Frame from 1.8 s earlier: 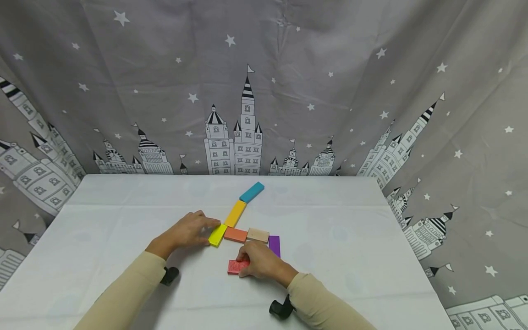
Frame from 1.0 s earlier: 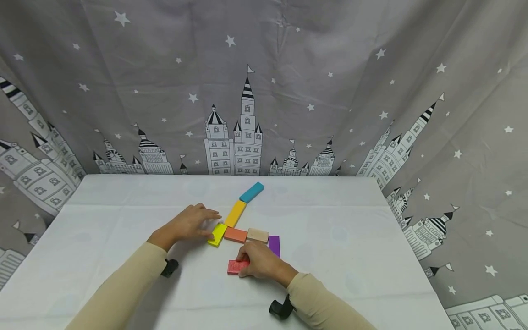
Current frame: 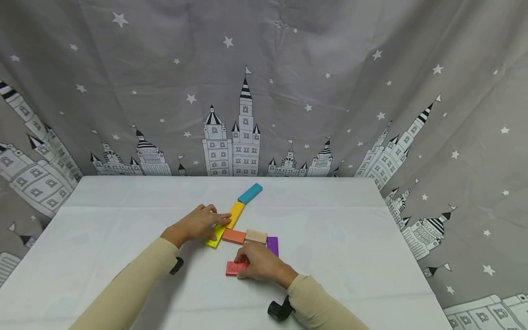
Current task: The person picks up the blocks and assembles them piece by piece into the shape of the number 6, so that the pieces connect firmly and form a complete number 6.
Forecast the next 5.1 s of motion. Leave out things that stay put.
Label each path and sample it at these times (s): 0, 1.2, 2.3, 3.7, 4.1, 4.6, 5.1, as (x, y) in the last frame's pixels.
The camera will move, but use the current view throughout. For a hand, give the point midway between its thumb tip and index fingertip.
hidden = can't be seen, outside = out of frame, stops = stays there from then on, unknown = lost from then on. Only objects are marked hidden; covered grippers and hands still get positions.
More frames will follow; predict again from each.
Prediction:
red block: (237, 269) (219, 261) (213, 258) stops
right hand: (227, 269) (212, 262) (201, 258) (195, 259) (197, 258) (225, 257) (243, 264)

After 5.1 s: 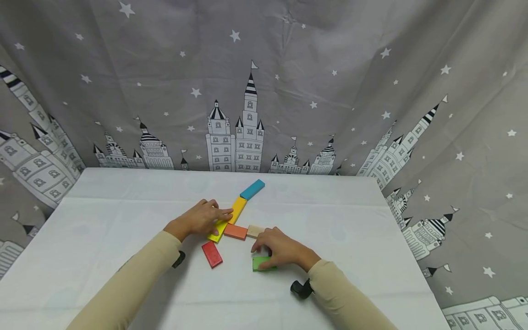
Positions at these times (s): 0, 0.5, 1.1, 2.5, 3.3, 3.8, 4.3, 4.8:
green block: (263, 263) (264, 264) (262, 263) (233, 271) (228, 271) stops
right hand: (245, 260) (251, 264) (250, 264) (221, 272) (217, 272) (216, 272) (226, 260) (258, 242)

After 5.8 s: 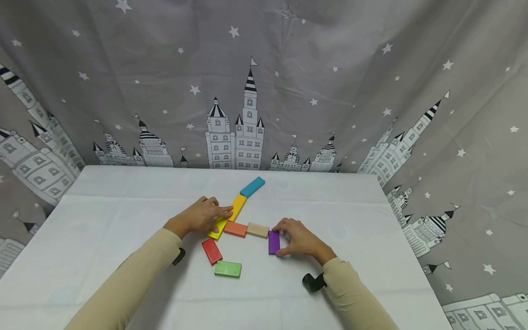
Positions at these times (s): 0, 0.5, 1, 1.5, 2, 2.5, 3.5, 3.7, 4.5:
purple block: (274, 242) (274, 248) (271, 253) (267, 257) (259, 257) (253, 258) stops
right hand: (264, 243) (265, 247) (261, 253) (256, 257) (248, 259) (242, 258) (240, 261) (240, 262) (249, 230)

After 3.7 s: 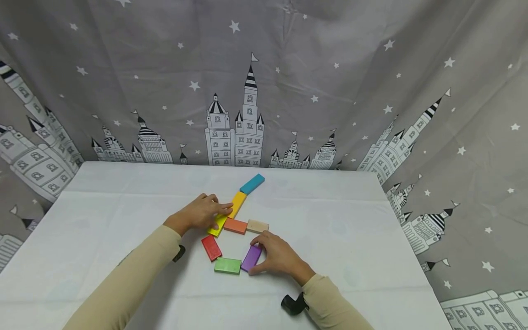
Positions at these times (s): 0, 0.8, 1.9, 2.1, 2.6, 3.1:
right hand: (240, 259) (249, 227) (247, 228) (246, 229) stops

